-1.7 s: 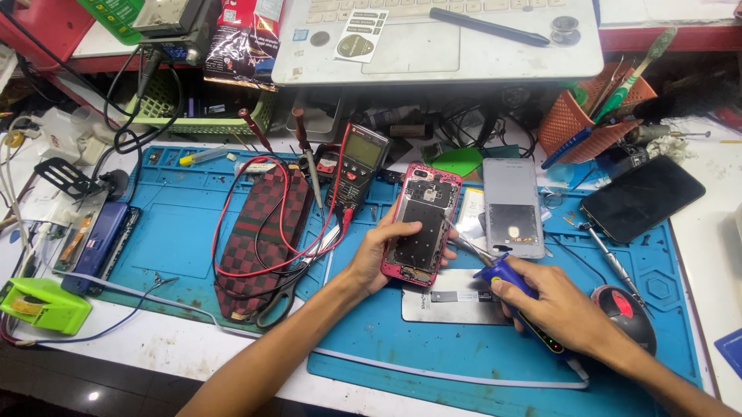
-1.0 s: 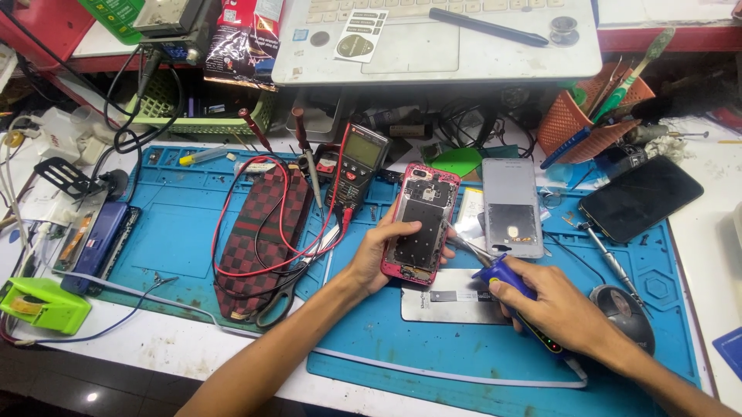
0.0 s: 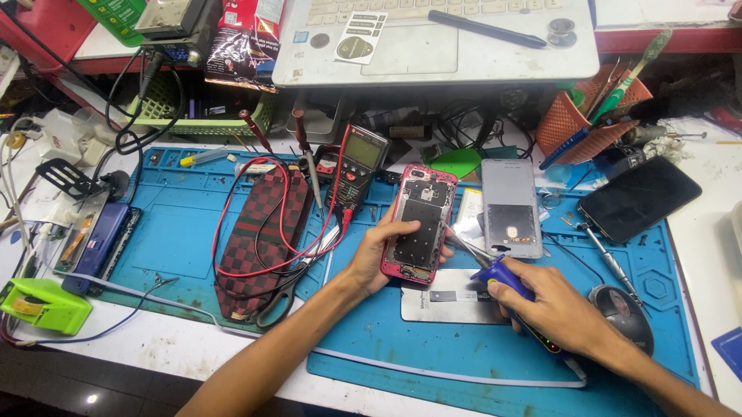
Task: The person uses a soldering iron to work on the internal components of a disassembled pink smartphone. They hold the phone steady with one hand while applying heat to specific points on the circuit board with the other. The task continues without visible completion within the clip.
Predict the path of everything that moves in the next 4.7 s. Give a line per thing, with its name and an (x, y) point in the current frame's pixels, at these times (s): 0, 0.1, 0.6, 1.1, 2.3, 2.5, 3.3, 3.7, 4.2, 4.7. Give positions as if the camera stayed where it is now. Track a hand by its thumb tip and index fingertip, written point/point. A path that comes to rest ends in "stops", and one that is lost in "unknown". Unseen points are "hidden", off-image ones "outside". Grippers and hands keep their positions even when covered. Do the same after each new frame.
right hand: (488, 285)/(495, 296) (488, 285)/(493, 294) (487, 286)/(488, 290) (488, 285)/(490, 292) (488, 285)/(498, 299) (487, 286)/(484, 285) (487, 286)/(492, 296) stops

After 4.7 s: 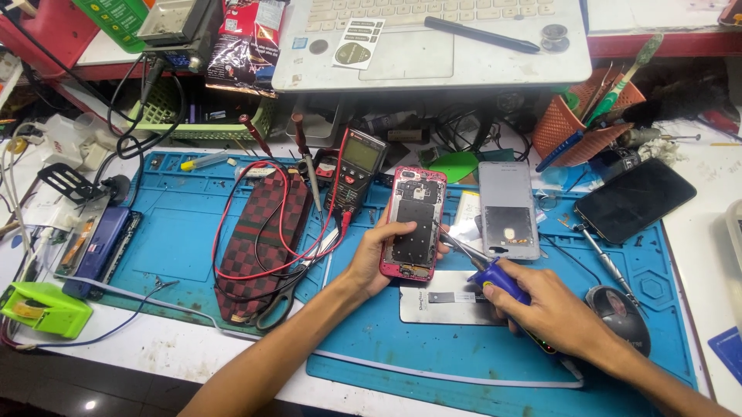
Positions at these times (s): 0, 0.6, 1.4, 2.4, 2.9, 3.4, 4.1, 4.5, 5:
left hand: (416, 226)/(429, 205) (412, 224)/(416, 194) (417, 229)/(420, 197) (419, 230)/(427, 203) (418, 231)/(427, 201) (418, 230)/(424, 201) (418, 231)/(427, 203) stops

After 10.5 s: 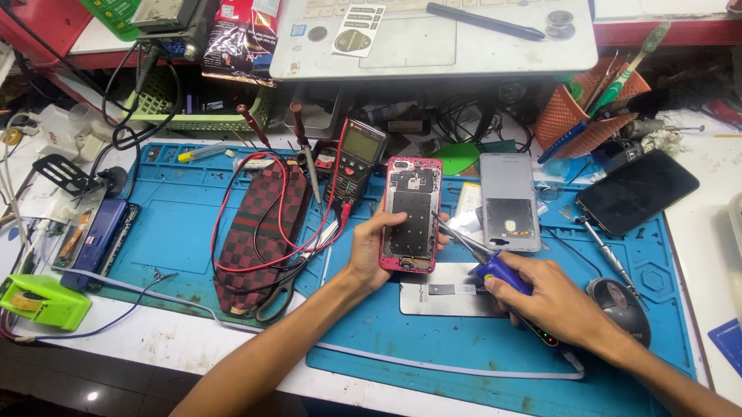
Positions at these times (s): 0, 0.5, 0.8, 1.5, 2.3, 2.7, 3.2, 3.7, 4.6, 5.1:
right hand: (486, 281)/(489, 292) (485, 282)/(485, 289) (484, 284)/(488, 292) (483, 283)/(489, 291) (484, 284)/(482, 284) (484, 285)/(481, 279) (484, 284)/(484, 287) (483, 286)/(481, 281) (484, 285)/(482, 284) (484, 282)/(487, 290)

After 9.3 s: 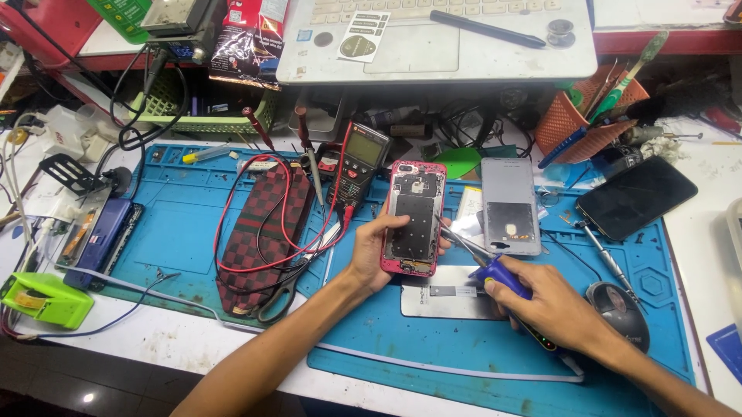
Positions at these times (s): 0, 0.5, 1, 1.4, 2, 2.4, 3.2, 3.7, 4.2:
blue soldering iron: (504, 278) (505, 278) (506, 277) (505, 277) (504, 277) (504, 278) (505, 294) (503, 293) (502, 300)
left hand: (409, 218)/(435, 203) (409, 219)/(436, 204) (409, 220)/(437, 207) (411, 218)/(430, 201) (420, 218)/(424, 198) (408, 212)/(406, 189) (419, 229)/(419, 197) (421, 230)/(422, 200) (424, 230)/(427, 201)
right hand: (486, 284)/(490, 294) (485, 286)/(489, 294) (485, 284)/(489, 292) (486, 283)/(490, 296) (487, 281)/(487, 288) (487, 283)/(483, 276) (487, 291)/(494, 271) stops

